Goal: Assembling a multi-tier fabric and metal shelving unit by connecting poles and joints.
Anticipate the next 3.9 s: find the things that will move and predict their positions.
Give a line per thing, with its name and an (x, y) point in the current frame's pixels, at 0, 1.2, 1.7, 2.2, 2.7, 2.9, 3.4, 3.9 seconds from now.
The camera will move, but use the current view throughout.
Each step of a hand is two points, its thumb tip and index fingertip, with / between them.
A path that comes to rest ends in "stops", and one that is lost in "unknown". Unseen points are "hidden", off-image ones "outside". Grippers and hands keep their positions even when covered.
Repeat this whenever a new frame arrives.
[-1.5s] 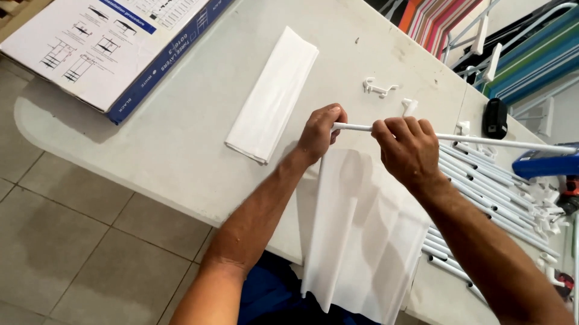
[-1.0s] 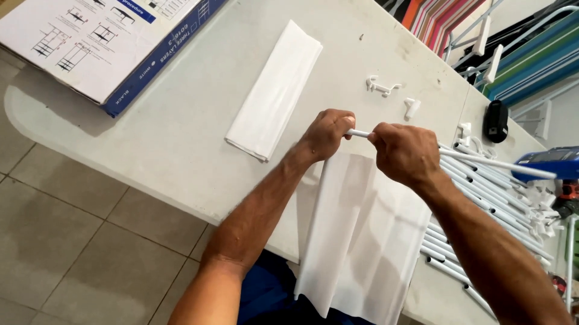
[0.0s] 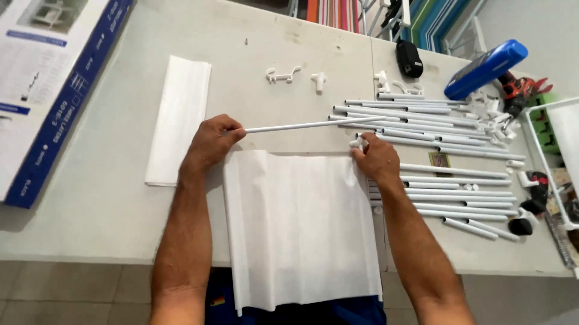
white fabric shelf panel with side poles: (301, 227) (303, 245) (308, 238) (302, 242) (308, 257) (308, 265) (299, 259) (280, 274)
white metal crossbar pole: (309, 125) (313, 145) (315, 146) (315, 149) (326, 161) (328, 159) (314, 170) (296, 180)
left hand: (245, 131)/(243, 131) (359, 149)/(361, 149) (365, 152)/(375, 149) (361, 155)/(374, 152) (367, 169)/(383, 165) (368, 168)/(385, 164) (354, 177)/(370, 174) (340, 185)/(352, 182)
right hand: (355, 150)/(363, 137) (396, 167)/(382, 150) (422, 155)/(405, 147) (411, 163)/(415, 154) (433, 190)/(422, 169) (443, 181)/(431, 173) (423, 193)/(414, 184) (406, 198)/(396, 190)

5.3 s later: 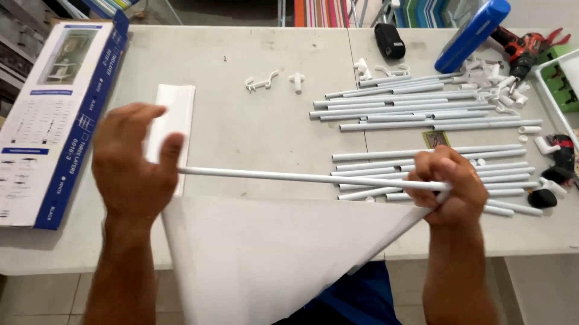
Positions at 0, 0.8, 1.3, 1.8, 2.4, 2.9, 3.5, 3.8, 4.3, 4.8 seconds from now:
white fabric shelf panel with side poles: (271, 253) (289, 234) (285, 234) (265, 90) (296, 82) (240, 128) (235, 112) (234, 131) (232, 133) (214, 190)
white metal crossbar pole: (308, 178) (305, 164) (288, 168) (403, 78) (314, 198) (250, 175) (250, 173) (251, 172) (246, 171) (136, 244)
left hand: (180, 131)/(165, 110) (178, 146)/(183, 174) (169, 138)/(175, 164) (239, 284)/(251, 273) (201, 184)/(203, 184) (156, 190)/(158, 188) (151, 192)/(158, 186) (153, 192)/(160, 189) (156, 190)/(157, 186) (108, 133)/(117, 127)
right hand: (444, 164)/(444, 179) (441, 149)/(449, 176) (424, 157)/(442, 182) (390, 186)/(384, 199) (412, 183)/(415, 174) (330, 142)/(335, 139) (323, 136)/(330, 132) (321, 135)/(329, 131) (315, 134)/(320, 130) (294, 240)/(283, 241)

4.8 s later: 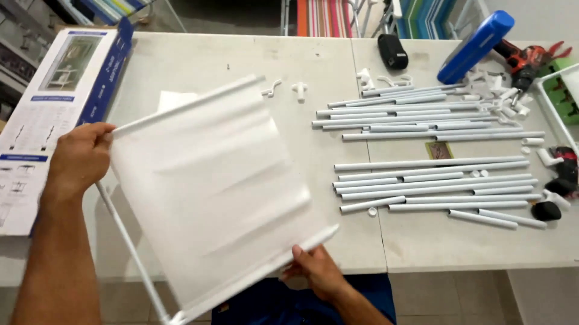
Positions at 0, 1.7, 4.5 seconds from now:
white fabric shelf panel with side poles: (213, 194) hidden (239, 157)
white metal crossbar pole: (131, 248) (163, 165) (163, 165)

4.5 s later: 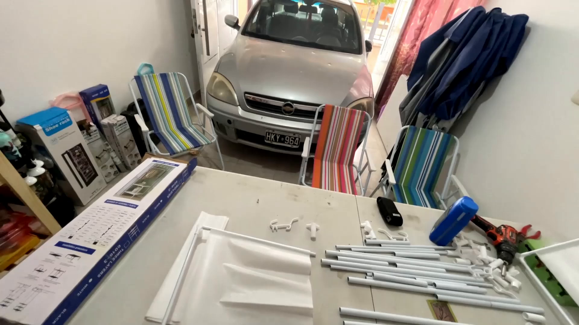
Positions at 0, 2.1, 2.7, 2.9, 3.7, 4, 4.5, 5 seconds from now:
short white metal tube: hidden hidden hidden (386, 270) (406, 289) (408, 294) stops
short white metal tube: hidden hidden hidden hidden (435, 278) (438, 281) (464, 310) (464, 310)
short white metal tube: hidden hidden hidden hidden (456, 284) (458, 281) (462, 276) (457, 300)

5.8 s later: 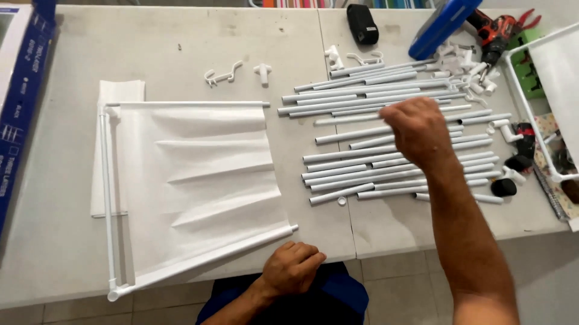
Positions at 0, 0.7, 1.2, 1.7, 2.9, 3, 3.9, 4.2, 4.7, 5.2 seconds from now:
white fabric shelf panel with side poles: (201, 181) (201, 181) (207, 181) (226, 204) (210, 242) (213, 245) (210, 248) (234, 249) (302, 229) (299, 230)
white metal crossbar pole: (108, 199) (108, 199) (108, 199) (124, 210) (66, 250) (71, 251) (58, 260) (108, 262) (186, 247) (189, 252)
white plastic three-way connector: (262, 72) (262, 72) (272, 72) (309, 101) (338, 122) (340, 125) (331, 144) (333, 132) (411, 127) (403, 126)
long thin white metal pole: (391, 115) (401, 146) stops
left hand: (317, 259)/(323, 257) (318, 262)/(322, 264) (256, 107)/(257, 99) (255, 90)/(250, 90) (293, 128)/(280, 136) (296, 131)/(282, 138) (303, 143)/(289, 150) (291, 148)/(281, 136) (173, 140)/(173, 142) (178, 165)/(173, 169)
right hand: (387, 115)/(382, 118) (299, 102)/(304, 104) (276, 82)/(270, 64) (314, 93)/(295, 92) (332, 133)/(323, 117) (335, 137)/(326, 120) (324, 148)/(321, 137) (321, 143)/(320, 124) (399, 129)/(403, 110) (380, 133)/(383, 114)

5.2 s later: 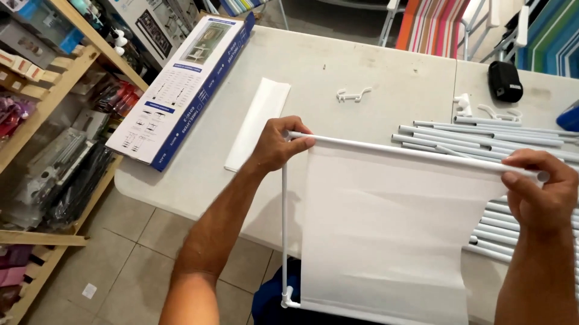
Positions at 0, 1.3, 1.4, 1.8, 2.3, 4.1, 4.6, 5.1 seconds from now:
white fabric shelf panel with side poles: (389, 235) (362, 111) (356, 98) (344, 68) (326, 81) (305, 148) stops
white metal crossbar pole: (285, 217) (288, 195) (301, 183) (320, 166) (302, 173) (264, 170) hidden hidden
white plastic three-way connector: (536, 175) hidden hidden hidden hidden (394, 110) stops
left hand: (313, 140)/(307, 143) (226, 104)/(223, 121) (227, 106)/(232, 117) (232, 108)/(239, 118) (228, 118)/(229, 135) unknown
right hand: (503, 176)/(512, 159) (512, 167)/(510, 160) (443, 218)/(454, 157) (397, 204)/(438, 161) (399, 216)/(442, 170) (326, 267)/(322, 255) (541, 296)/(544, 285) outside

